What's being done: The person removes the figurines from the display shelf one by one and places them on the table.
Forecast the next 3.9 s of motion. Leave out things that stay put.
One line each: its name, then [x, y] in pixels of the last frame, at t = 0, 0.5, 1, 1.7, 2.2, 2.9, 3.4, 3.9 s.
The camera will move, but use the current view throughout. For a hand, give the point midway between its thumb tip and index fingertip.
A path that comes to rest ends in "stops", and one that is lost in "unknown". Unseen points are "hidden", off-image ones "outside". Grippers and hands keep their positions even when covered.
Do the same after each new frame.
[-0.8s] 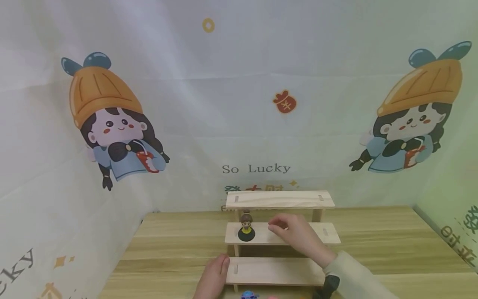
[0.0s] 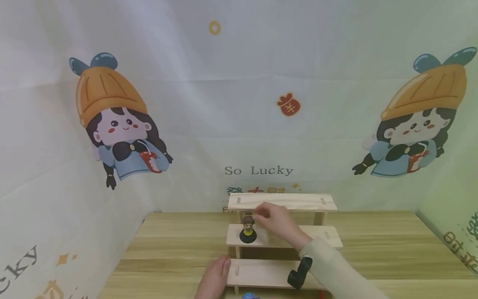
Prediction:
small doll figurine in a yellow dress: [248, 230] [248, 229] [248, 230] [248, 233] [250, 234] [254, 237] [258, 240] [259, 251]
right hand: [247, 210] [242, 210] [242, 209] [243, 211] [243, 212] [246, 214] [251, 215] [251, 224]

